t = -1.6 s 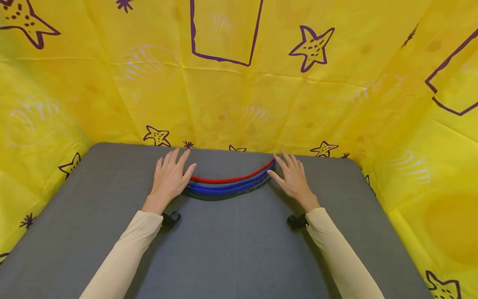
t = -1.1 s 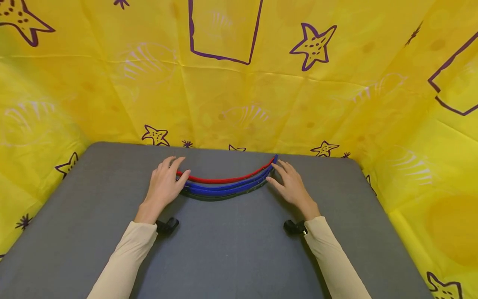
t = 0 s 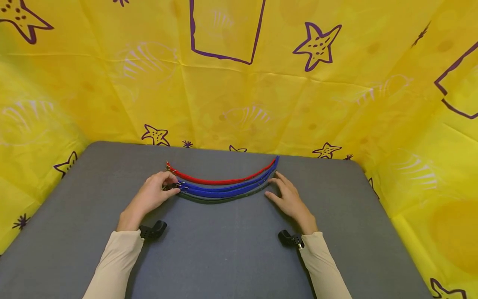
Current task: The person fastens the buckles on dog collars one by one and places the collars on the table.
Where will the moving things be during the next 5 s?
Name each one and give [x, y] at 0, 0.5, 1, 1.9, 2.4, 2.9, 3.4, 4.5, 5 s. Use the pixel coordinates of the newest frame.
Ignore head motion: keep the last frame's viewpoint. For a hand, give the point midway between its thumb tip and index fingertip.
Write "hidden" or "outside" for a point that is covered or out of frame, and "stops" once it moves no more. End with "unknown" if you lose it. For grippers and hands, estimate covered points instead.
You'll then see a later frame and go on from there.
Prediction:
dark green dog collar: [222, 201] [221, 202] [221, 203] [220, 207] [224, 215] [226, 216] [228, 216] [232, 219] [233, 219]
left hand: [174, 188] [168, 190] [165, 189] [163, 197] [167, 197] [171, 190] [182, 178] [198, 180] [206, 186]
right hand: [265, 188] [267, 192] [270, 194] [274, 194] [276, 190] [276, 184] [273, 182] [261, 185] [258, 190]

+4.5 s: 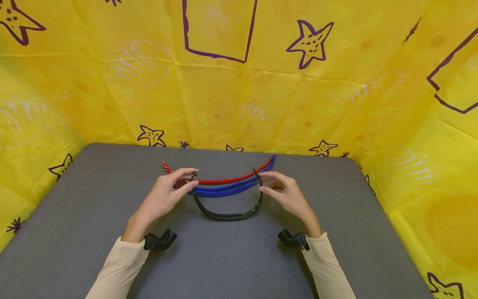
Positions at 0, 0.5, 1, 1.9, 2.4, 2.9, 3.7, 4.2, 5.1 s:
left hand: [194, 179] [201, 186] [211, 193] [218, 195] [221, 195] [219, 199] [223, 200] [225, 203] [221, 202]
right hand: [257, 184] [254, 188] [244, 197] [237, 201] [235, 202] stops

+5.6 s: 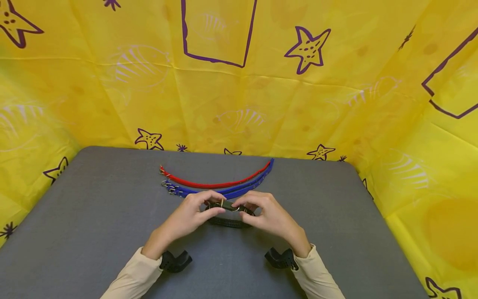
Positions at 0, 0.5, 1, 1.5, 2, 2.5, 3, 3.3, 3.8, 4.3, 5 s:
left hand: [222, 208] [223, 207] [218, 201] [212, 199] [220, 206] [215, 207] [217, 212] [217, 208] [214, 215] [214, 214] [218, 212]

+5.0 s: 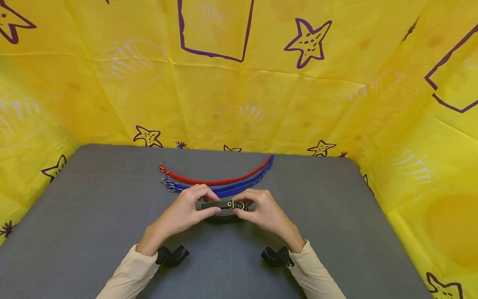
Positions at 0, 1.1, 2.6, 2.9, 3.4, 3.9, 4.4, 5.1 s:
dark green dog collar: [222, 219] [227, 219] [218, 216] [219, 217] [217, 214] [220, 214] [222, 214] [250, 202]
left hand: [217, 210] [219, 208] [223, 203] [224, 204] [222, 202] [222, 202] [221, 200] [201, 192]
right hand: [229, 208] [231, 203] [232, 203] [234, 207] [229, 207] [227, 208] [231, 205] [259, 191]

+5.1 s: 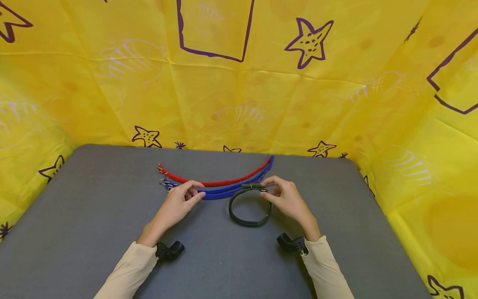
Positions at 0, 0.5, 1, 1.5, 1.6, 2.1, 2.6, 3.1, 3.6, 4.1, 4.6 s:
dark green dog collar: [250, 206] [269, 198] [282, 194] [289, 193] [290, 193] stops
blue dog collar: [222, 195] [222, 195] [222, 195] [222, 195] [222, 195] [222, 195] [223, 195] [222, 198] [224, 199] [221, 205] [214, 202]
left hand: [200, 193] [177, 187] [166, 193] [165, 194] [165, 194] [167, 194] [168, 196] [168, 196] [167, 195] [162, 183] [152, 172]
right hand: [258, 192] [277, 186] [290, 184] [300, 182] [300, 183] [277, 179] [257, 183] [253, 190] [254, 194] [244, 200] [246, 202]

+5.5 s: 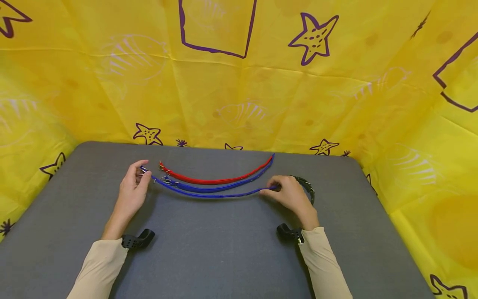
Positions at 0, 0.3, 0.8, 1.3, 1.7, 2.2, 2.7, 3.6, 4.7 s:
blue dog collar: [213, 197] [213, 197] [220, 207] [224, 206] [225, 206] [225, 209] [225, 211] [226, 217] [226, 229]
left hand: [144, 167] [144, 166] [159, 171] [167, 174] [168, 175] [174, 180] [181, 185] [192, 195] [204, 205]
right hand: [262, 194] [268, 188] [272, 184] [269, 180] [264, 179] [262, 180] [257, 184] [246, 192] [227, 208]

